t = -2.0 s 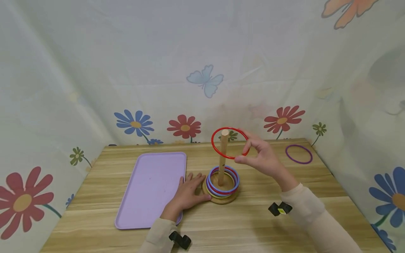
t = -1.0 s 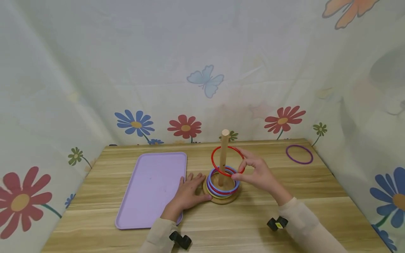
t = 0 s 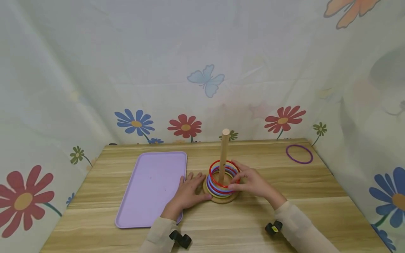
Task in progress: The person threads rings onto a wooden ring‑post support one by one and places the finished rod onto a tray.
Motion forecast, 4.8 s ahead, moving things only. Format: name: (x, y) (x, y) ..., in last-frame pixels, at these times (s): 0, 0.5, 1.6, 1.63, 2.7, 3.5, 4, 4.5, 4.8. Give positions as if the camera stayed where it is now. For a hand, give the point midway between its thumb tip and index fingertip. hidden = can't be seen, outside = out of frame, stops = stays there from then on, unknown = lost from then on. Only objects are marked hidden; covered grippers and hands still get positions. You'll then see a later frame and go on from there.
purple plastic ring: (299, 154) (299, 154) (299, 154) (299, 154) (300, 154) (297, 163) (296, 163) (290, 152) (285, 149)
right hand: (226, 185) (224, 184) (251, 163) (254, 162) (294, 160) (292, 170) (291, 170) (287, 161) (284, 158)

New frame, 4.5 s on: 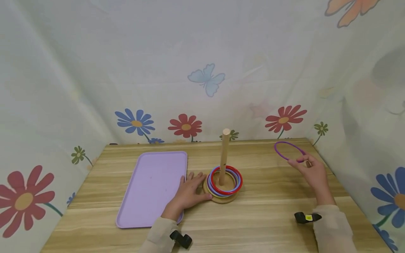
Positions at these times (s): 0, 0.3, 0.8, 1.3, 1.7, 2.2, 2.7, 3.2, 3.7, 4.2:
purple plastic ring: (290, 152) (286, 149) (282, 142) (276, 135) (264, 128) (246, 128) (232, 143) (228, 165) (226, 176) (227, 178)
right hand: (288, 160) (285, 158) (283, 153) (279, 147) (270, 141) (254, 140) (239, 157) (233, 177) (232, 186) (230, 186)

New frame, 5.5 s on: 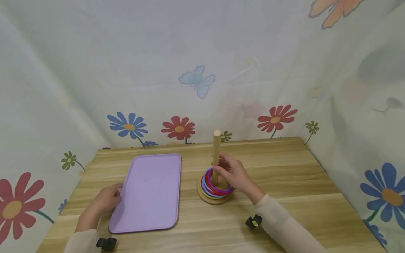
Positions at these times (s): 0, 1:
wooden ring post with stacked rings: (215, 174) (215, 165)
lavender plastic tray: (150, 191) (170, 189)
left hand: (120, 188) (141, 187)

